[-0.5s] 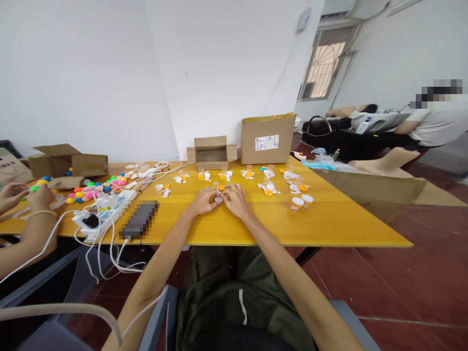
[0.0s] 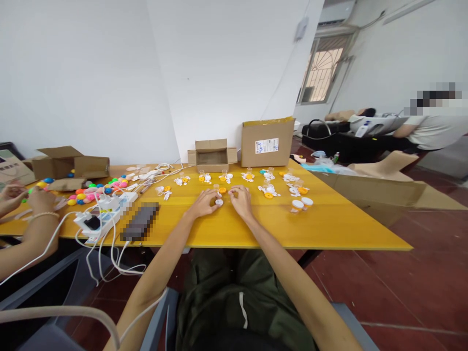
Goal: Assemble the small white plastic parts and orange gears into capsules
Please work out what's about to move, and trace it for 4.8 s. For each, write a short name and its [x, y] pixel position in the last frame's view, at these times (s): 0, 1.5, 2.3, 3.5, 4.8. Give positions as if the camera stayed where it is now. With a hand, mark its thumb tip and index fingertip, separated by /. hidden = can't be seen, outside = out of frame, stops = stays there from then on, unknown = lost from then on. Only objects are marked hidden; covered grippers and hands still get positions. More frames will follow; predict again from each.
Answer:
left hand: [219, 205]/[221, 202] [210, 200]/[211, 202] [216, 201]/[218, 204] stops
right hand: [228, 192]/[225, 195] [227, 196]/[224, 198] [221, 200]/[218, 201] stops

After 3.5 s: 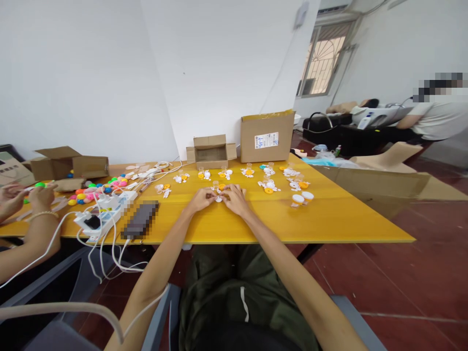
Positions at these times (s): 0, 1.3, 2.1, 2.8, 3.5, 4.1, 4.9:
right hand: [221, 197]/[216, 198] [221, 197]/[217, 198] [222, 196]/[218, 197] [233, 190]/[229, 193] [229, 197]/[226, 200] [232, 198]/[225, 201] [232, 195]/[228, 198]

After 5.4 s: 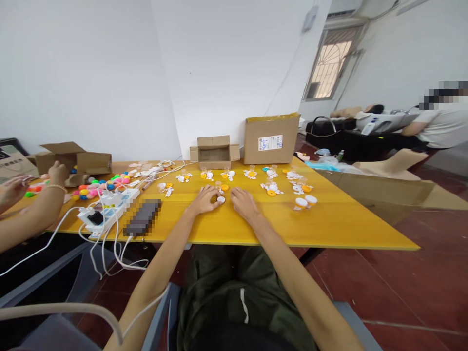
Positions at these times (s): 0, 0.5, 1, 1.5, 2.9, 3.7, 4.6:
right hand: [232, 198]/[228, 200] [226, 197]/[222, 199] [223, 199]/[219, 200] [224, 199]/[218, 200] [227, 199]/[219, 197] [224, 201]/[222, 196] [221, 203]/[221, 200]

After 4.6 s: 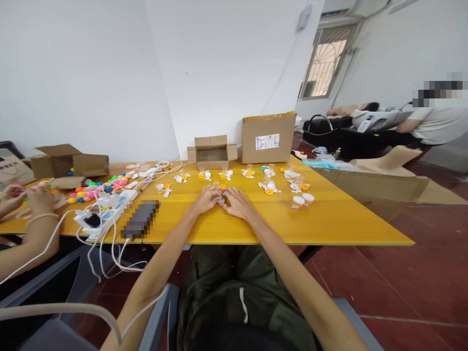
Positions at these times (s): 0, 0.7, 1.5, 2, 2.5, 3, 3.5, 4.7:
left hand: [221, 198]/[223, 200] [221, 198]/[223, 202] [221, 199]/[222, 202] [221, 199]/[222, 203] [222, 199]/[223, 201] [214, 192]/[216, 193] [207, 194]/[209, 192] [210, 190]/[213, 192]

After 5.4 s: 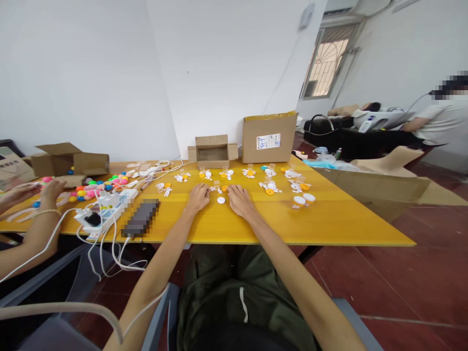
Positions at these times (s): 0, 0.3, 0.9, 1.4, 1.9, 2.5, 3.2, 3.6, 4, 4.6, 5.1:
left hand: [205, 194]/[211, 194] [206, 194]/[212, 192] [217, 199]/[219, 196] [222, 204]/[221, 201] [223, 203]/[222, 201] [222, 203]/[221, 200] [222, 203]/[219, 201] [223, 203]/[220, 202] [224, 204]/[222, 201] [223, 203]/[222, 201] [224, 203]/[224, 192]
right hand: [230, 197]/[222, 193] [229, 196]/[224, 194] [227, 196]/[225, 197] [231, 187]/[230, 192] [225, 191]/[226, 195] [223, 193]/[222, 198] [223, 194]/[223, 200] [223, 192]/[226, 200] [224, 192]/[227, 201] [223, 192]/[225, 201] [226, 188]/[234, 198]

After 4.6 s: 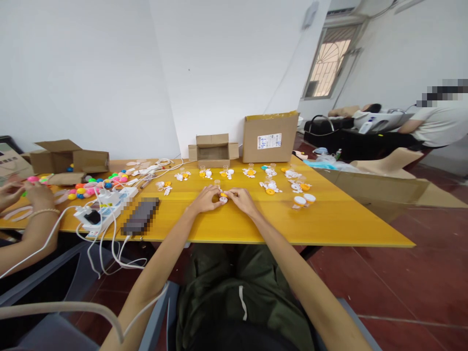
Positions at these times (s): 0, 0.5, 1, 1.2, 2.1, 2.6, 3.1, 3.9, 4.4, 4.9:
left hand: [223, 203]/[222, 200] [224, 202]/[224, 192] [225, 203]/[228, 191] [225, 203]/[227, 190] [224, 203]/[227, 187] [225, 202]/[227, 186] [225, 202]/[227, 187] [225, 202]/[226, 187] [225, 203]/[226, 187] [224, 199]/[223, 184]
right hand: [223, 191]/[225, 200] [226, 187]/[234, 198] [227, 187]/[230, 198] [226, 188]/[229, 198] [224, 191]/[226, 198] [221, 198]/[220, 199] stops

